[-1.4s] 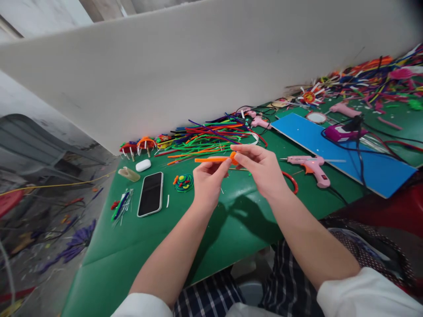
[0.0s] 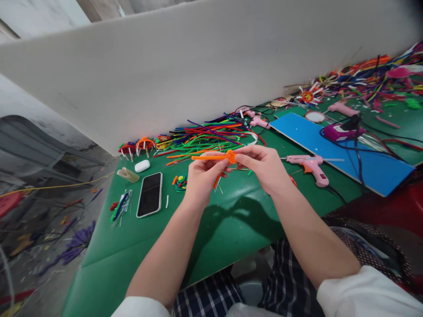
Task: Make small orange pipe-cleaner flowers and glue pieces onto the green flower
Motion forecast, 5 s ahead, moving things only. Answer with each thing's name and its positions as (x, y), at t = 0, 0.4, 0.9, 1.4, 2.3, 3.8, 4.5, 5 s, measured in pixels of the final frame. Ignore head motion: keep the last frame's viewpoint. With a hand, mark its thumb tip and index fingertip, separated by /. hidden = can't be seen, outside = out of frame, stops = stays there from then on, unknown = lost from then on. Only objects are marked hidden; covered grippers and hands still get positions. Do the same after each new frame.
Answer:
left hand: (229, 160)/(227, 157) (232, 162)/(232, 158) (232, 163)/(232, 165) (227, 159)/(226, 164) (229, 163)/(230, 162) (224, 157)/(226, 159) (227, 160)/(230, 159) (231, 164)/(234, 160)
right hand: (236, 155)/(234, 153) (234, 157)/(234, 156) (234, 157)/(233, 161) (232, 159)/(227, 150) (232, 159)/(231, 160) (230, 159)/(229, 160) (231, 156)/(229, 155) (233, 154)/(232, 156)

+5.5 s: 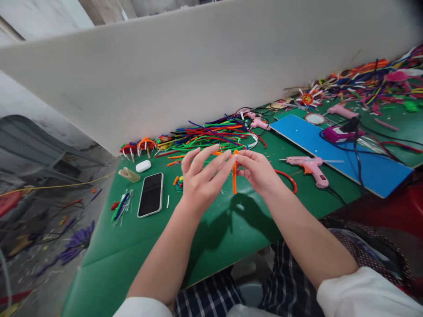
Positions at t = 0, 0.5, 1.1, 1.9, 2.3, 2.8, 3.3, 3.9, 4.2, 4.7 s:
left hand: (227, 168)/(229, 165) (230, 169)/(233, 164) (221, 163)/(227, 160) (224, 164)/(230, 158) (218, 159)/(223, 152) (228, 162)/(231, 158) (230, 164)/(229, 159) (231, 169)/(238, 159) (232, 166)/(235, 161) (224, 157)/(227, 162)
right hand: (235, 156)/(234, 158) (233, 157)/(233, 158) (228, 162)/(230, 163) (235, 154)/(237, 156) (234, 155)/(234, 155) (234, 154)/(235, 154) (233, 157)/(234, 155) (236, 153)/(236, 156) (235, 154)/(235, 158) (232, 157)/(231, 157)

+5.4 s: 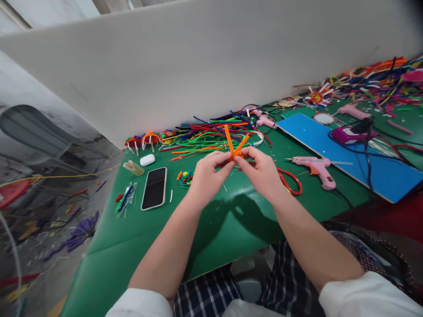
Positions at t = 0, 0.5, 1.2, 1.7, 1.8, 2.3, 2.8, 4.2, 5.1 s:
orange pipe-cleaner flower: (235, 151) (234, 151) (236, 150) (235, 155) (236, 154) (235, 150) (231, 152) (240, 163) (241, 163)
left hand: (235, 163)/(241, 156) (231, 161)/(233, 162) (236, 158)/(235, 153) (235, 161)/(233, 155) (237, 161)/(234, 153) (236, 157)/(233, 155) (232, 155)/(229, 155) (241, 164)/(239, 163) (243, 163)/(241, 163)
right hand: (236, 157)/(234, 157) (235, 156)/(234, 156) (237, 155)/(239, 154) (237, 158)/(240, 154) (239, 156)/(241, 153) (238, 155)/(237, 156) (237, 160)/(235, 162) (245, 159)/(241, 159) (246, 159)/(247, 156)

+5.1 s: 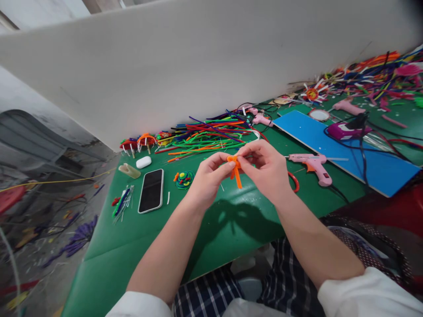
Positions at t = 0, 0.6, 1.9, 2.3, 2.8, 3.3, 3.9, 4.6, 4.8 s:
left hand: (237, 163)/(235, 164) (235, 165)/(233, 162) (235, 163)/(231, 160) (237, 165)/(235, 161) (242, 169)/(240, 166) (241, 167)/(239, 164) (240, 167)/(234, 165) (236, 165)/(225, 149) (237, 166)/(227, 152)
right hand: (240, 159)/(241, 156) (240, 160)/(238, 155) (241, 159)/(240, 147) (245, 160)/(236, 150) (243, 165)/(234, 158) (244, 163)/(248, 149) (243, 160)/(249, 146) (242, 158)/(248, 142) (239, 161)/(245, 145)

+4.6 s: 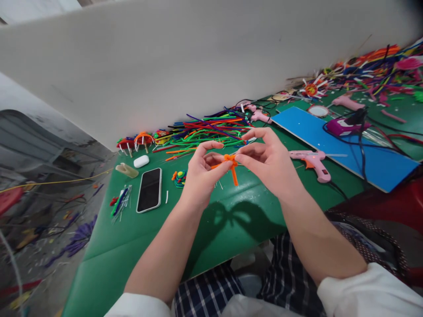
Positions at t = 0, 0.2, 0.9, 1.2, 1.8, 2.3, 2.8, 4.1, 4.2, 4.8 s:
left hand: (233, 162)/(222, 147) (235, 164)/(224, 150) (230, 161)/(217, 150) (232, 164)/(219, 151) (230, 165)/(223, 149) (231, 161)/(228, 155) (233, 163)/(232, 159) (231, 159)/(229, 148) (230, 158)/(229, 151) (226, 157)/(224, 152)
right hand: (240, 156)/(245, 139) (237, 158)/(242, 143) (239, 152)/(234, 152) (235, 161)/(230, 159) (231, 158)/(230, 159) (236, 152)/(234, 153) (238, 149)/(235, 151) (234, 156)/(229, 154) (235, 155)/(231, 150) (232, 164)/(224, 160)

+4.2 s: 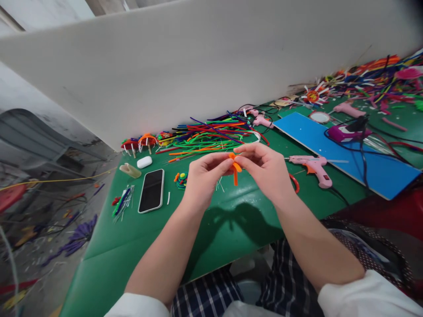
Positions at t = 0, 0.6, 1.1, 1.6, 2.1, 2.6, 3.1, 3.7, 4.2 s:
left hand: (233, 161)/(232, 154) (229, 160)/(228, 155) (232, 162)/(231, 156) (234, 165)/(232, 152) (231, 168)/(234, 156) (233, 164)/(231, 149) (232, 164)/(222, 151) (230, 162)/(232, 158) (231, 162)/(229, 165)
right hand: (238, 158)/(234, 154) (235, 167)/(228, 163) (238, 165)/(233, 162) (241, 165)/(234, 163) (239, 163)/(237, 160) (239, 161)/(238, 160) (241, 162)/(236, 161) (243, 163)/(239, 158) (238, 157)/(234, 158)

